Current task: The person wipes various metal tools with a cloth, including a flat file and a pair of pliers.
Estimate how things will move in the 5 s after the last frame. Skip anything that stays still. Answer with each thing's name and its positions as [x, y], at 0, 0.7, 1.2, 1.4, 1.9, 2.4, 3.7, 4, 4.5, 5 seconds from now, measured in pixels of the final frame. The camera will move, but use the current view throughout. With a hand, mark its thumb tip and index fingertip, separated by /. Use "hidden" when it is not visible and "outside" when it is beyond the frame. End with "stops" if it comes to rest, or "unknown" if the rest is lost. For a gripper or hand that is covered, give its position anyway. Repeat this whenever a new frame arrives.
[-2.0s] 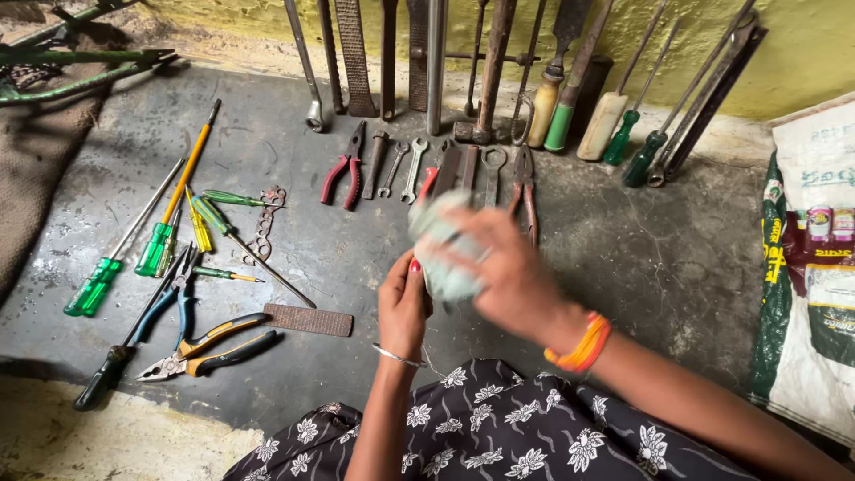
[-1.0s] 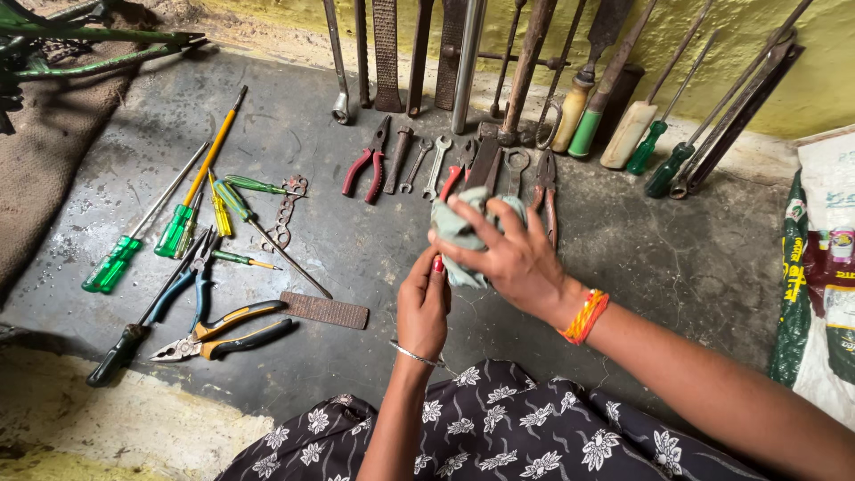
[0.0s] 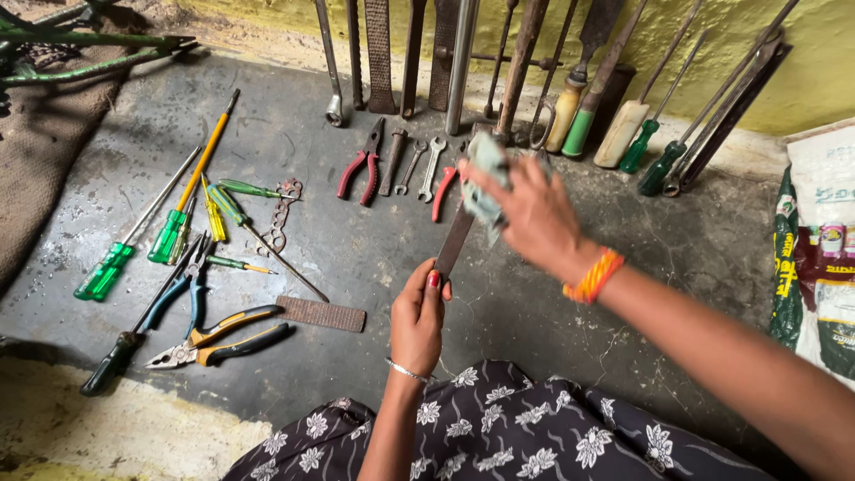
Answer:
flat dark metal file: [462, 224] [468, 232] [459, 229] [450, 229] [474, 222] [464, 242] hidden [461, 257] [470, 243] [486, 228]
pale green cloth: [486, 184] [491, 187] [535, 158] [484, 221] [526, 166] [480, 208] [468, 252] [475, 226] [490, 215] [512, 162]
left hand: [434, 281]/[448, 267] [432, 274]/[451, 274] [441, 272]/[450, 261] [440, 272]/[439, 255] [452, 276]/[455, 255] [457, 275]/[457, 253] [456, 277]/[462, 270] [461, 279]/[463, 257] [456, 282]/[462, 265] [462, 286]/[467, 266]
right hand: [499, 217]/[459, 164] [496, 222]/[473, 171] [528, 185]/[523, 119] [478, 260]/[461, 211] [528, 187]/[511, 129] [482, 229]/[455, 219] [477, 263]/[453, 244] [484, 238]/[458, 231] [512, 237]/[467, 218] [527, 202]/[497, 161]

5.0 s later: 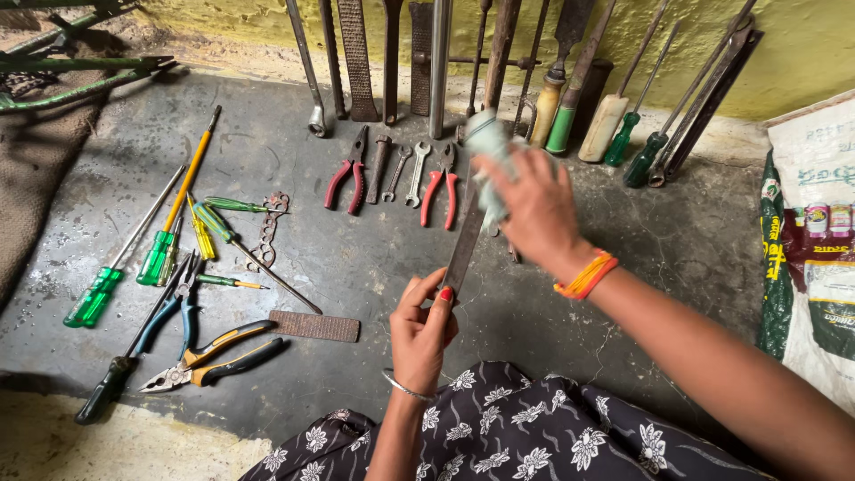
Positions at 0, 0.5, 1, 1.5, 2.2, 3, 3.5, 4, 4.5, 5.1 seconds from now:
flat dark metal file: [469, 232] [484, 240] [449, 271] [445, 263] [437, 259] [449, 246] [458, 230] [452, 225] [457, 229] [449, 222]
pale green cloth: [492, 166] [512, 239] [483, 259] [499, 237] [462, 244] [470, 226] [458, 272] [444, 279] [493, 219] [511, 206]
left hand: [447, 292]/[452, 272] [470, 295]/[469, 265] [461, 271]/[438, 259] [429, 294]/[419, 272] [434, 296]/[438, 257] [435, 277]/[441, 256] [437, 275]/[440, 254] [425, 274]/[430, 253] [432, 268]/[440, 247] [424, 266]/[433, 249]
right hand: [509, 204]/[476, 165] [487, 240]/[490, 218] [485, 280]/[456, 246] [483, 261]/[500, 195] [461, 277]/[440, 231] [473, 236]/[452, 210] [475, 275]/[444, 244] [458, 282]/[421, 255] [505, 236]/[479, 182] [522, 219]/[512, 158]

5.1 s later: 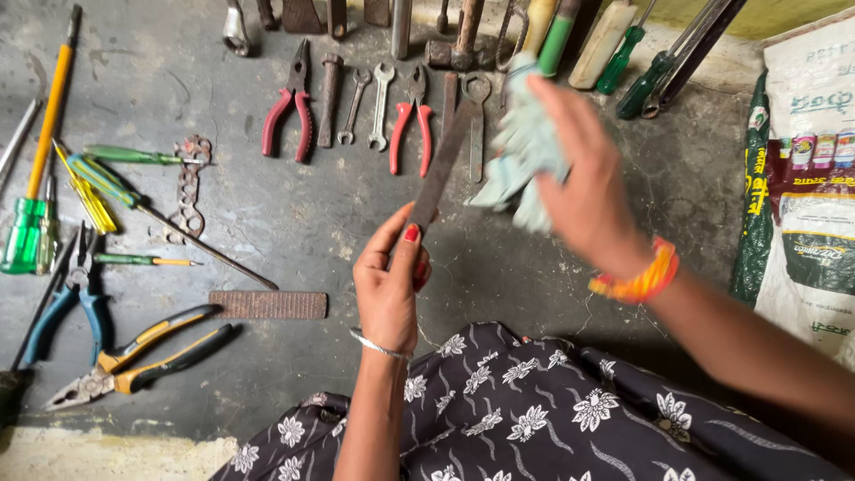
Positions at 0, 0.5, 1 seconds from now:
pale green cloth: [525, 151] [491, 126] [460, 166]
right hand: [536, 167]/[532, 87] [514, 128]/[470, 80] [497, 169]/[443, 144]

